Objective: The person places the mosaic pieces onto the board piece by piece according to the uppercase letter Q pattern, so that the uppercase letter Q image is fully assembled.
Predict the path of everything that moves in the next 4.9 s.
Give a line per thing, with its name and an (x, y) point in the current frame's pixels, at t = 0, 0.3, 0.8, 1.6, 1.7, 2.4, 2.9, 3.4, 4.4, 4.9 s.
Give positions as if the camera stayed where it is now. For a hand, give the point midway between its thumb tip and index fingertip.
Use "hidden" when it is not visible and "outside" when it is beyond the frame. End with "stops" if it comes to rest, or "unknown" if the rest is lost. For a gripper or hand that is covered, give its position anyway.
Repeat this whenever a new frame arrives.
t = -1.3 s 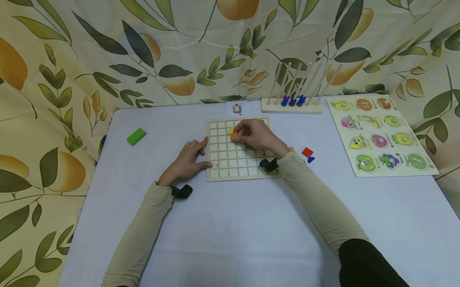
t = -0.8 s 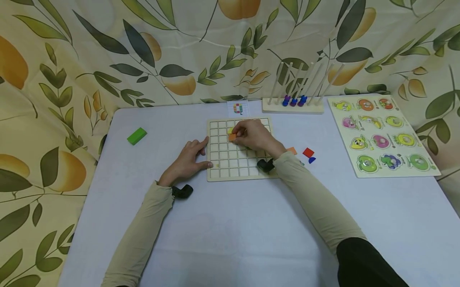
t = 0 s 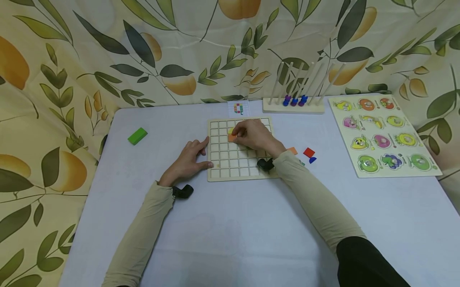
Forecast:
orange square tile: (293, 151) (293, 151) (293, 151) (293, 150) (293, 147) (270, 135) (250, 137) (238, 142) (233, 146) (232, 146)
right hand: (242, 138) (253, 135) (282, 139) (301, 149) (301, 147) (277, 135) (260, 137) (248, 143) (242, 146) (241, 146)

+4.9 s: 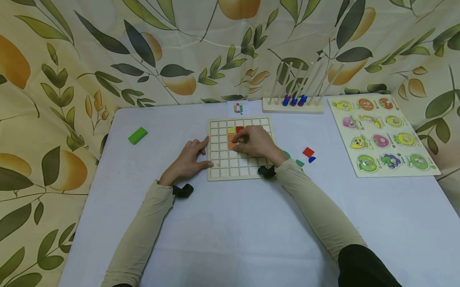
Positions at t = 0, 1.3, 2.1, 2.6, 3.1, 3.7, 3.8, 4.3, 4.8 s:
green quarter-circle tile: (287, 155) (286, 154) (284, 149) (278, 146) (265, 142) (249, 145) (246, 146) (237, 150) (233, 153)
right hand: (241, 145) (291, 154) (291, 144) (284, 141) (273, 143) (257, 147) (255, 148) (246, 152) (241, 156)

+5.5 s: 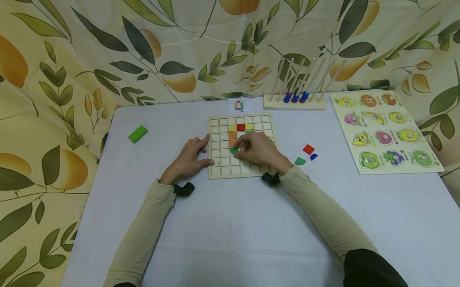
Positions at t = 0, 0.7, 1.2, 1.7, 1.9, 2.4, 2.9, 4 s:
red square tile: (308, 149) (308, 149) (308, 148) (308, 148) (306, 147) (297, 145) (281, 140) (250, 146)
right hand: (243, 153) (264, 143) (309, 146) (316, 150) (314, 148) (305, 143) (289, 141) (260, 147)

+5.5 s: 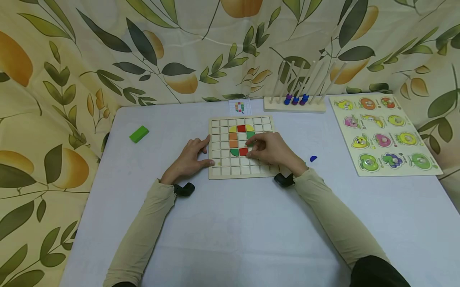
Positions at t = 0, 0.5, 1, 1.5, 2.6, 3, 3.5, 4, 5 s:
green quarter-circle tile: (300, 163) (300, 163) (299, 162) (298, 159) (270, 146) (258, 148) (254, 151) stops
right hand: (256, 151) (289, 148) (305, 161) (304, 159) (276, 147) (266, 149) (262, 151) (260, 151) (266, 147)

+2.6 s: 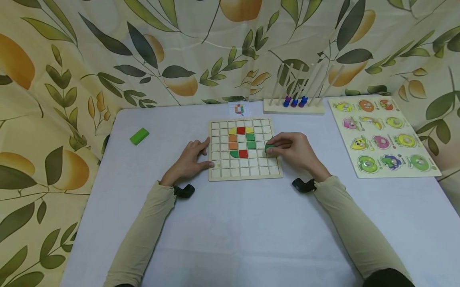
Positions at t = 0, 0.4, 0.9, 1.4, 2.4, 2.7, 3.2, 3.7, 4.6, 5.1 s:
green quarter-circle tile: (270, 147) (258, 149) (253, 153) stops
small blue semicircle tile: (313, 159) (313, 159) (313, 159) (313, 159) (313, 159) (313, 159) (313, 159) (310, 157) (302, 155) (293, 151)
right hand: (276, 149) (266, 150) (261, 152) (260, 152) (266, 149) (288, 146) (313, 157) (313, 156) (309, 157) (302, 154)

